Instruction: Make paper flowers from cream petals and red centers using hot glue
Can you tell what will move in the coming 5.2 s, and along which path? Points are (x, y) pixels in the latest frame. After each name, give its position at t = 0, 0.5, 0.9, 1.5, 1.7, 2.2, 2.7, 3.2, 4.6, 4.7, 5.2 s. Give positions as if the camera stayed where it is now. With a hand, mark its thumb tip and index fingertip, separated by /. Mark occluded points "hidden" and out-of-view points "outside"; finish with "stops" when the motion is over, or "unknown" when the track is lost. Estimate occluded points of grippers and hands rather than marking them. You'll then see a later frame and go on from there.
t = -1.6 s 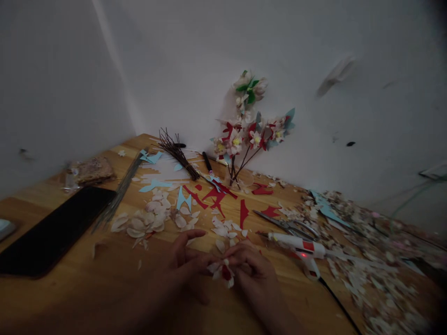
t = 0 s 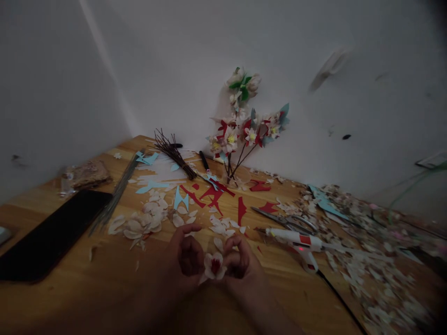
cream paper flower with red center: (214, 266) (213, 289) (213, 293) (244, 236) (224, 253) (208, 271) (207, 297) stops
cream petal: hidden hidden hidden hidden (165, 207) (177, 220) (190, 233) (202, 246) (212, 255) (214, 256) (193, 236)
left hand: (216, 272)/(202, 231) (206, 280)/(211, 243) (205, 282)/(212, 245) (176, 211)/(169, 203) (163, 199)/(163, 199) (209, 251)/(203, 228) (211, 257)/(205, 232) (204, 245)/(204, 230) (214, 249)/(207, 237) (214, 252)/(207, 237) (201, 236)/(192, 234)
right hand: (206, 280)/(228, 254) (215, 287)/(223, 268) (214, 287)/(219, 273) (246, 242)/(251, 232) (234, 255)/(230, 243) (218, 265)/(209, 263) (232, 247)/(230, 234) (222, 248)/(223, 234) (216, 255)/(229, 245) (216, 254)/(230, 246) (229, 251)/(222, 240)

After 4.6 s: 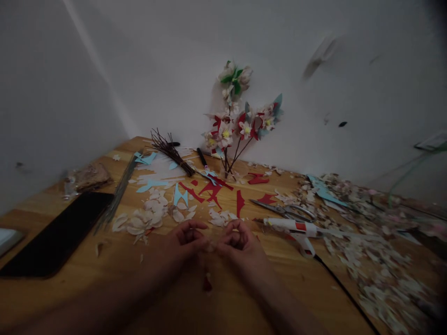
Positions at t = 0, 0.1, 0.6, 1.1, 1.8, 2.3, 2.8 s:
cream petal: (210, 245) (212, 245) (192, 229) hidden hidden hidden hidden
tapered red paper scrap: (240, 202) (240, 202) (240, 202) (240, 202) (246, 199) stops
left hand: (211, 238)/(205, 228) (211, 241)/(205, 229) (199, 228)/(190, 227) (194, 229)/(190, 226) (184, 242)/(187, 227) (200, 253)/(207, 254) (209, 241)/(214, 252)
right hand: (213, 244)/(227, 234) (213, 243)/(228, 236) (227, 241)/(221, 231) (242, 223)/(236, 217) (247, 225)/(234, 203) (184, 286)/(176, 288) (177, 277)/(173, 283)

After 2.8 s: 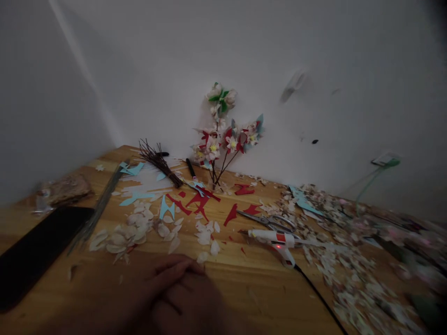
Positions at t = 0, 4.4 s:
left hand: (193, 258)/(198, 270) (168, 231)/(171, 229)
right hand: (159, 299)/(155, 307) (183, 275)/(175, 262)

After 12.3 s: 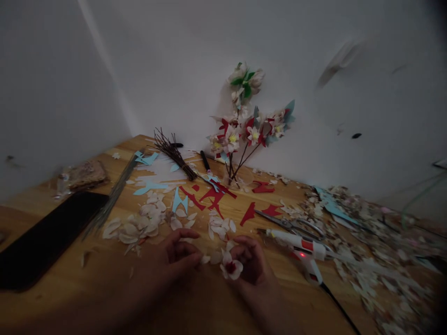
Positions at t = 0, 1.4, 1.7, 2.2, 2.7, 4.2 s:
cream paper flower with red center: (230, 266) (224, 281) (217, 293) (227, 271) (233, 256) (218, 273)
cream petal: (205, 259) (205, 260) (209, 270) (205, 261) (207, 268) (207, 275)
left hand: (204, 252)/(198, 238) (201, 254)/(197, 241) (204, 267)/(206, 242) (204, 257)/(200, 235) (207, 262)/(203, 240) (208, 269)/(205, 249)
right hand: (221, 271)/(234, 242) (222, 276)/(234, 241) (223, 285)/(230, 246) (216, 275)/(231, 243) (220, 275)/(229, 246) (209, 285)/(227, 253)

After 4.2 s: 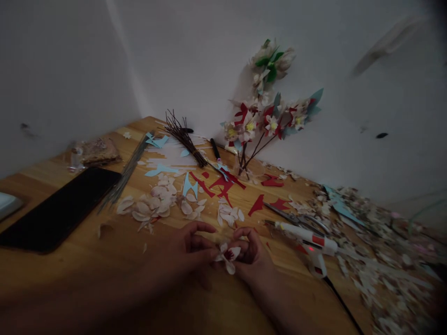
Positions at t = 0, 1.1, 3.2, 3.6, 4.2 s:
cream paper flower with red center: (229, 256) (232, 244) (234, 233) (235, 237) (222, 268)
cream petal: (219, 257) (223, 237) hidden hidden hidden
left hand: (221, 252)/(216, 233) (219, 261)/(212, 218) (220, 246)/(227, 226) (216, 242)/(216, 210) (210, 220)/(205, 214)
right hand: (220, 266)/(236, 239) (225, 248)/(247, 238) (239, 235)/(263, 241) (244, 237)/(266, 242) (235, 263)/(224, 249)

